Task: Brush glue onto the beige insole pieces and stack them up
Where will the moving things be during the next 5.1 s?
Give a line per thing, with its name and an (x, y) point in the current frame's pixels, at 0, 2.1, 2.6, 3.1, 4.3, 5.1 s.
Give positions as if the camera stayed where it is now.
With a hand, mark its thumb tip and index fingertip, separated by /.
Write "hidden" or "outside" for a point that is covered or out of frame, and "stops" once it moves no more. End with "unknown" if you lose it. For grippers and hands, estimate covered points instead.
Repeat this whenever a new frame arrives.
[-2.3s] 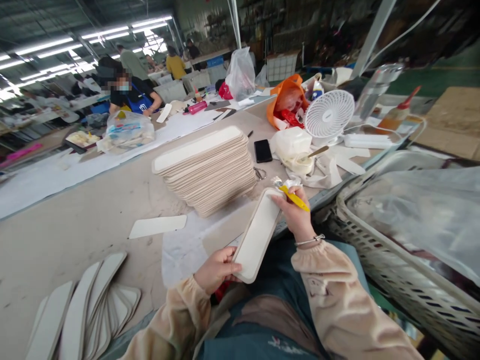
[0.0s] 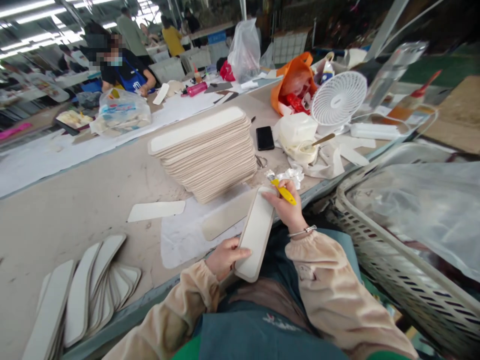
yellow-handled glue brush: (285, 192) hidden (271, 206) (268, 207) (261, 200) (252, 203)
beige insole with white layer: (256, 234) (64, 297) (29, 327) stops
left hand: (252, 255)/(252, 251) (41, 325)/(63, 287) unknown

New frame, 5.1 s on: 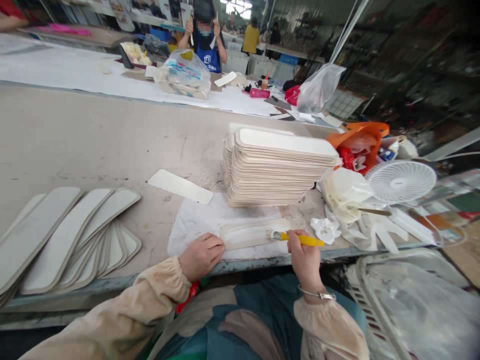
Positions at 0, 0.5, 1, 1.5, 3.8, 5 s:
yellow-handled glue brush: (298, 238) (293, 239) (288, 230) (312, 243) (381, 220) (381, 220)
thin white insole layer: hidden hidden hidden hidden (182, 185) (234, 302)
left hand: (224, 251)/(227, 253) (224, 250)/(226, 254) (223, 251)/(226, 254) (224, 250)/(227, 253) (210, 203)/(203, 201) unknown
right hand: (287, 231)/(286, 238) (282, 233)/(281, 239) (284, 224)/(280, 230) (303, 234)/(300, 234) unknown

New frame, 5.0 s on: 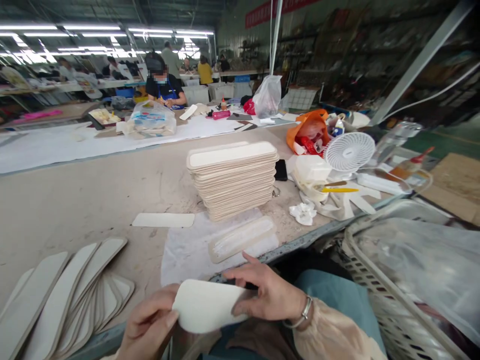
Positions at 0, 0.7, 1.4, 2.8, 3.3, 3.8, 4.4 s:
beige insole base piece: (241, 239) (241, 239) (241, 239) (241, 239) (241, 239) (240, 238) (277, 236)
thin white insole layer: (212, 305) (242, 235) (242, 236) (238, 238) (238, 238) (240, 238) (278, 236)
right hand: (236, 321)/(227, 276) (267, 223)/(269, 220) (265, 223)/(268, 219) (252, 244)/(254, 223) (265, 231)/(268, 217) (266, 223)/(273, 210) (338, 224)/(332, 210)

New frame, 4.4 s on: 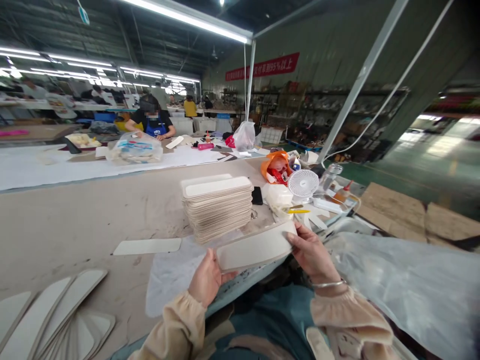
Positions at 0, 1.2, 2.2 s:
beige insole base piece: (255, 248) (224, 175) (230, 182)
thin white insole layer: (255, 248) (223, 177) (230, 182)
left hand: (212, 246)/(226, 244) (195, 174)/(188, 178) (218, 199)/(211, 179)
right hand: (289, 234)/(287, 226) (249, 166)/(247, 171) (215, 196)/(208, 174)

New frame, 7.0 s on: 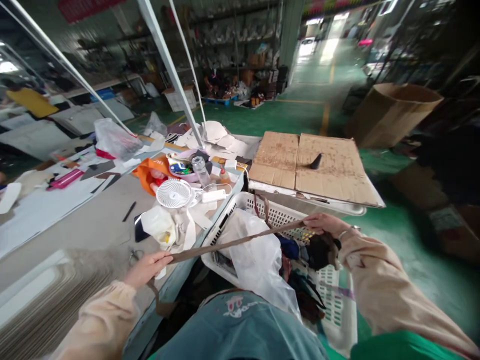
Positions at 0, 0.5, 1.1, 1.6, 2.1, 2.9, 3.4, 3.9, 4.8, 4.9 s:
long brown fabric strip: (236, 241) (125, 316) outside outside outside outside outside outside stops

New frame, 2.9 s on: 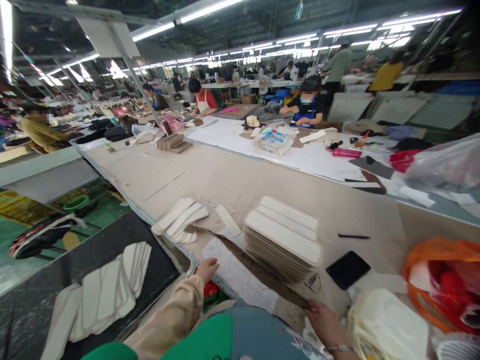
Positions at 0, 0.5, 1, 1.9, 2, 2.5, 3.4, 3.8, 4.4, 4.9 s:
beige insole base piece: (282, 237) (282, 237) (282, 237) (282, 237) (282, 237) (279, 239) (277, 246) (269, 250) hidden hidden
thin white insole layer: (282, 236) (282, 236) (282, 236) (282, 236) (282, 236) (279, 238) (277, 246) (269, 249) hidden hidden
long brown fabric strip: (253, 267) (252, 243) (252, 224) (252, 224) (252, 224) (252, 224) (252, 224) (252, 224) hidden hidden
stack of beige insoles: (279, 250) (279, 250) (279, 250) (279, 250) (279, 250) (277, 248) (276, 253) (269, 256) (214, 240) (222, 258)
right hand: (309, 310)/(298, 302) (298, 304)/(286, 291) (334, 270)/(334, 270) (286, 234)/(289, 237) (286, 234)/(289, 237) (281, 239)/(285, 242) (276, 246)/(281, 240) (270, 254)/(276, 239) (219, 290)/(232, 232) (238, 260)/(243, 221)

